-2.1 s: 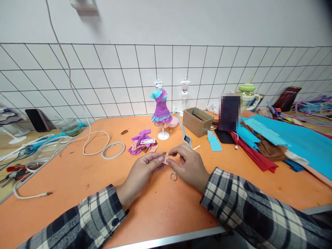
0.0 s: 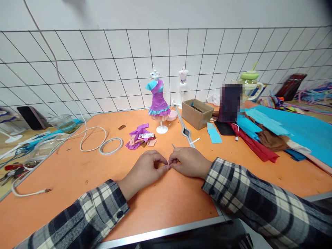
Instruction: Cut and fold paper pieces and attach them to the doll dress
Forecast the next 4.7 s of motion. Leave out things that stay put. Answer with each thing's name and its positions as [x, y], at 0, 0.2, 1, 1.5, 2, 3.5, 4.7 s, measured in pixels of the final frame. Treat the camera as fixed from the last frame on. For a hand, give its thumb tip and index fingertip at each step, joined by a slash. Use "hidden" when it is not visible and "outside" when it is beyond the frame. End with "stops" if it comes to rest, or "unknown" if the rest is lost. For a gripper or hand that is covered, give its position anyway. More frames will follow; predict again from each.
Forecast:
small pink folded paper piece: [168, 165] [168, 166] [169, 165] [170, 166] [169, 165] [170, 163] [166, 157]
left hand: [166, 166]/[168, 166] [163, 165]/[167, 165] [164, 166]/[168, 165] [165, 165]/[168, 161] [164, 166]/[167, 168] [164, 165]/[167, 167] [167, 158]/[165, 160]
right hand: [173, 164]/[171, 166] [173, 164]/[171, 166] [172, 165]/[172, 166] [173, 164]/[172, 165] [173, 163]/[173, 165] [173, 161]/[172, 162] [169, 151]/[167, 149]

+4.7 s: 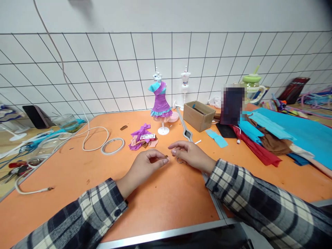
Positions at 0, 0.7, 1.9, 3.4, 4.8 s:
small pink folded paper piece: [167, 158] [167, 161] [169, 160] [170, 154] [158, 107]
left hand: [169, 160]/[166, 161] [167, 156]/[166, 160] [171, 163]/[168, 166] [153, 148]/[154, 152] [149, 110]/[160, 97]
right hand: [170, 153]/[168, 151] [168, 158]/[168, 159] [168, 159]/[166, 150] [171, 154]/[173, 155] [157, 106]/[158, 110]

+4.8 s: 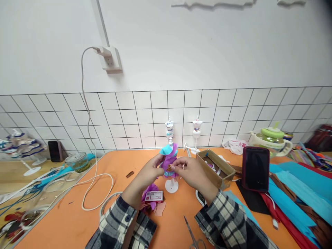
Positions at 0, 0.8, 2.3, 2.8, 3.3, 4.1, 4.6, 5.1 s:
white tape roll: [111, 205] [111, 205] [111, 205] [112, 206] [114, 208] [111, 191] [117, 196] [120, 201]
left hand: [163, 175]/[175, 156] [170, 177]/[174, 158] [174, 166]/[174, 156] [158, 166]/[154, 148] [113, 215]/[116, 208] [111, 195]/[114, 196] [122, 203]/[126, 194] [127, 204]/[127, 194]
right hand: [172, 166]/[172, 169] [173, 169]/[174, 173] [176, 172]/[172, 171] [186, 206]/[180, 205] [202, 242]/[194, 244] [203, 238]/[195, 235] [219, 209]/[213, 207] [220, 213]/[219, 215]

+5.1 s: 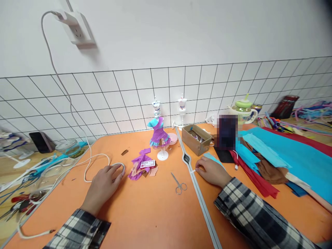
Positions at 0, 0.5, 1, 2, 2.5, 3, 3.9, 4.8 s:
short white tape strip: [192, 172] [181, 173] [173, 189] [168, 184] [171, 185] [173, 188] [170, 198] [173, 184]
left hand: [123, 172]/[122, 166] [150, 182]/[154, 175] [164, 188]/[171, 197] [165, 187]/[166, 193] [166, 189]/[168, 195] [169, 191]/[169, 196] [167, 197]/[167, 199] [171, 191]/[170, 186]
right hand: [197, 168]/[197, 169] [189, 172]/[188, 174] [185, 185]/[180, 189] [182, 186]/[173, 184] [185, 177]/[181, 169] [180, 181]/[177, 174] [175, 201]/[172, 195] [177, 180]/[173, 186]

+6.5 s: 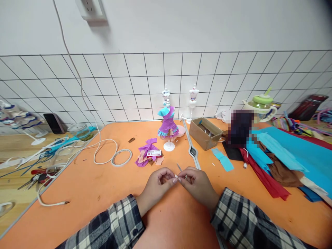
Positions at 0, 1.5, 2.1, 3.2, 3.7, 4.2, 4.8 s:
short white tape strip: [176, 176] [175, 173] [175, 174] [179, 174] [177, 178] [180, 181] [182, 171]
left hand: [176, 178]/[174, 180] [170, 173]/[167, 175] [176, 182]/[181, 184] [173, 184]/[178, 190] [174, 184]/[179, 189] [175, 195]/[180, 202] [171, 179]/[174, 183]
right hand: [179, 178]/[177, 180] [182, 174]/[183, 176] [181, 178]/[180, 180] [179, 182]/[177, 184] [180, 182]/[179, 184] [183, 175]/[183, 176] [190, 170]/[190, 170]

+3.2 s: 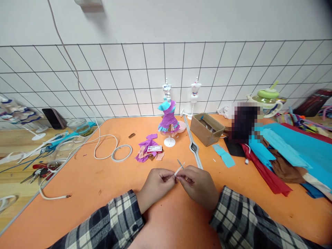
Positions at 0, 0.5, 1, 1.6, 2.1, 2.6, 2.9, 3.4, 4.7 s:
short white tape strip: [179, 169] [177, 173] [181, 176] [182, 167] [183, 163] [206, 127] hidden hidden hidden
clear adhesive strip: hidden hidden hidden [173, 171] [173, 166] [166, 168] [167, 170] [166, 171] [173, 168]
left hand: [173, 179]/[178, 185] [175, 179]/[179, 184] [175, 191]/[181, 197] [172, 174]/[174, 178] [167, 168]/[169, 172] [160, 173]/[162, 177] [162, 175]/[163, 178] [161, 175]/[162, 180] [161, 166]/[165, 163]
right hand: [180, 178]/[177, 180] [181, 177]/[179, 179] [183, 171]/[184, 172] [190, 166]/[190, 166] [191, 163]/[191, 164] [212, 129]/[212, 130] [219, 129]/[216, 127] [221, 135]/[215, 126] [181, 168]/[177, 168]

